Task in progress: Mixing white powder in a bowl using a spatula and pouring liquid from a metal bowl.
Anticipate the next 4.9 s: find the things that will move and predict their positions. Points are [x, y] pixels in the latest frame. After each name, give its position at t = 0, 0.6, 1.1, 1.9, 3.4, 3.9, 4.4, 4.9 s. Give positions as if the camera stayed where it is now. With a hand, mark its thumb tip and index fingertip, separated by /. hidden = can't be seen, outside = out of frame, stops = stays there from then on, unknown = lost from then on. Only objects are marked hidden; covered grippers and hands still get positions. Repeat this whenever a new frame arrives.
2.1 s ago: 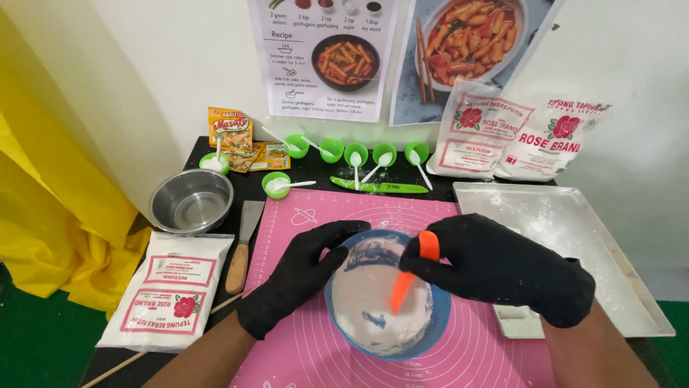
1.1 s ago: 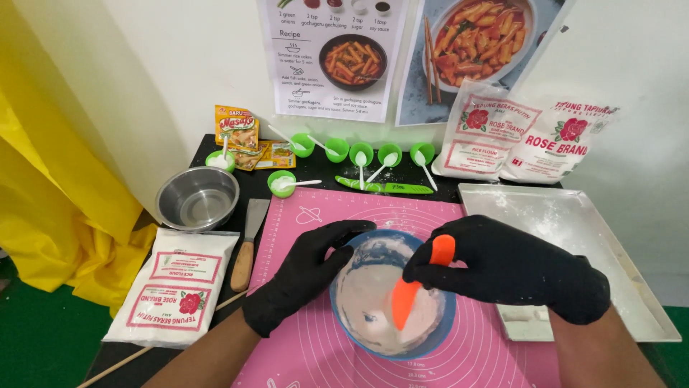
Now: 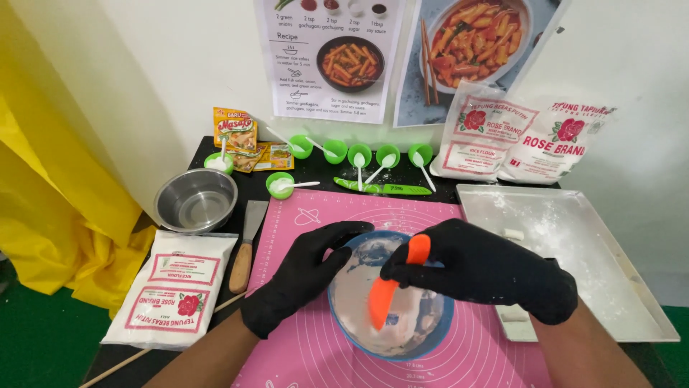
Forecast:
orange plastic spatula: [396, 276] [384, 252] [394, 260] [426, 244] [418, 230] [411, 270] [390, 267] [406, 246]
right hand: [398, 277]/[382, 274] [388, 261]/[375, 252] [391, 263]/[385, 262] [426, 242]/[426, 241] [413, 224]/[413, 221] [407, 265]/[406, 269] [384, 265]/[380, 272] [409, 248]/[397, 248]

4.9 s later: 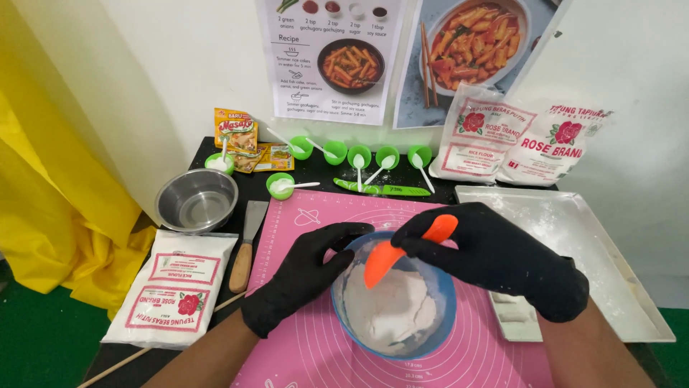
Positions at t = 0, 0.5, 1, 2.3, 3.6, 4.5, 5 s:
orange plastic spatula: [405, 246] [416, 249] [412, 253] [401, 272] [382, 261] [384, 291] [387, 270]
left hand: [354, 251]/[368, 228] [353, 251]/[368, 228] [351, 253]/[368, 229] [355, 248]/[368, 225] [354, 247]/[367, 225] [353, 248]/[368, 228] [347, 230]/[358, 215]
right hand: [409, 247]/[397, 248] [412, 246]/[408, 254] [409, 248]/[403, 256] [399, 269]/[408, 275] [382, 264]/[387, 265] [387, 290]/[371, 289] [385, 270]/[382, 271]

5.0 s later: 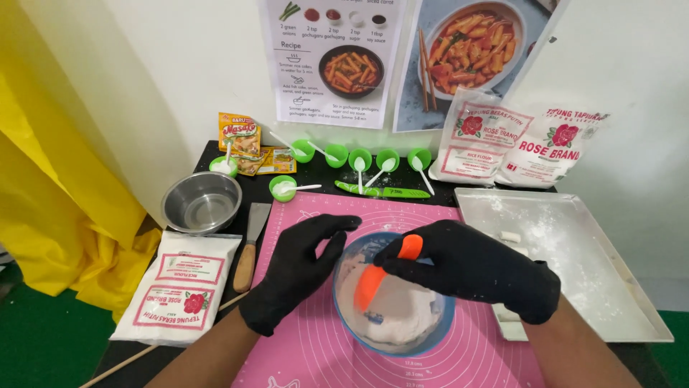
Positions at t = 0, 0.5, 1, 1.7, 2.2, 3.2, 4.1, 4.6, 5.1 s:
orange plastic spatula: [385, 268] [404, 250] [408, 254] [412, 264] [423, 247] [431, 252] [433, 241] [451, 231] [438, 239]
stainless steel bowl: [202, 204] [202, 204] [202, 205] [234, 202] [354, 230] [374, 239] [375, 236] [383, 240] [385, 241]
left hand: [347, 231]/[358, 216] [179, 175]/[172, 159] [187, 199]/[176, 200] [200, 191]/[199, 187] [320, 206]/[319, 199] [351, 207]/[343, 203] [350, 207]/[345, 202] [355, 214]/[354, 203] [356, 216]/[357, 203]
right hand: [383, 269]/[381, 270] [400, 245]/[395, 241] [410, 245]/[407, 245] [414, 263]/[416, 272] [424, 232]/[421, 230] [441, 227]/[428, 231] [436, 234]/[431, 227] [428, 236]/[424, 228] [432, 226]/[427, 220]

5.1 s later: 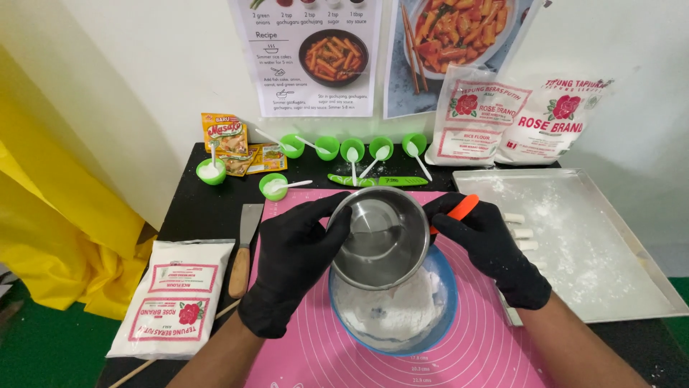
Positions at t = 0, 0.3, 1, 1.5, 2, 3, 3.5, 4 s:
orange plastic spatula: [436, 228] [437, 229] [436, 230] [437, 230] [434, 231] [413, 265] [443, 243] [450, 249]
stainless steel bowl: [378, 237] [379, 239] [377, 236] [379, 239] [373, 237] [222, 202] [234, 212] [314, 204]
left hand: [347, 212]/[347, 199] [349, 215]/[347, 200] [344, 211]/[344, 200] [348, 215]/[346, 201] [345, 206]/[341, 197] [179, 189]/[185, 193] [196, 199]/[185, 194] [279, 186]/[278, 181]
right hand: [429, 215]/[424, 210] [432, 215]/[426, 210] [428, 217]/[424, 212] [430, 218]/[425, 212] [428, 218]/[421, 214] [428, 241]/[411, 250] [461, 212]/[441, 210] [461, 208]/[442, 219]

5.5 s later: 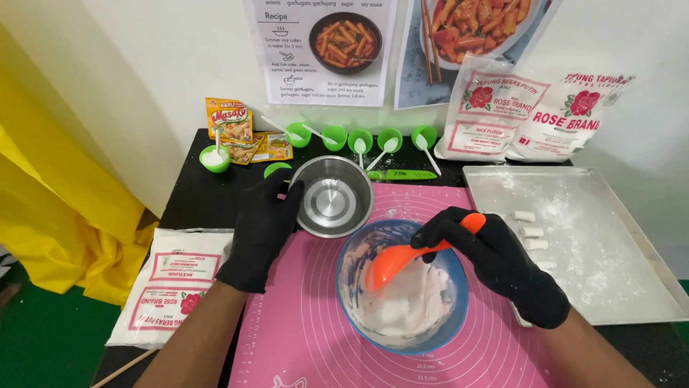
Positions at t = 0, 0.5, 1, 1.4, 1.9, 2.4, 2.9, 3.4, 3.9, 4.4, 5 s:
orange plastic spatula: [420, 249] [446, 252] [439, 260] [411, 262] [430, 265] [428, 260] [437, 256] [422, 241] [443, 255] [428, 247] [429, 241]
left hand: [299, 184]/[296, 181] [302, 187]/[301, 182] [301, 187]/[299, 182] [300, 186]/[300, 183] [301, 187]/[300, 183] [301, 187]/[300, 184] [302, 187]/[299, 183] [301, 187]/[299, 184] [301, 187]/[300, 183] [292, 178]/[293, 175] [289, 174]/[285, 168]
right hand: [443, 226]/[428, 252] [463, 213]/[448, 244] [451, 213]/[439, 242] [418, 238]/[410, 262] [431, 225]/[418, 252] [425, 221]/[417, 241] [422, 229]/[415, 249] [430, 211]/[419, 229] [443, 212]/[432, 232] [436, 208]/[424, 230] [441, 202]/[426, 222]

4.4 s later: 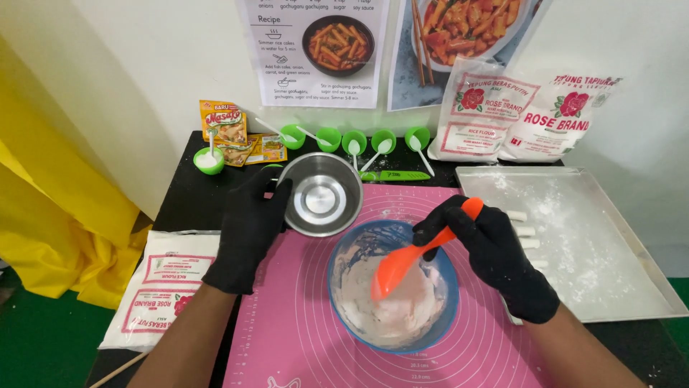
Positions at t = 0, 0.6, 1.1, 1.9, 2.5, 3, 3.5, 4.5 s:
orange plastic spatula: [422, 247] [423, 241] [422, 236] [441, 225] stops
stainless steel bowl: [319, 194] [318, 191] [350, 219] [379, 243] [381, 246] [385, 248] [386, 247] [374, 236]
left hand: [288, 179]/[288, 176] [284, 175]/[280, 169] [317, 194]/[315, 185] [344, 215]/[350, 195] [349, 226]/[353, 196] [351, 228]/[357, 199] [349, 228]/[356, 195] [336, 210]/[344, 193]
right hand: [430, 208]/[418, 231] [435, 202]/[420, 222] [430, 194]/[417, 212] [438, 193]/[424, 210] [446, 197]/[424, 211] stops

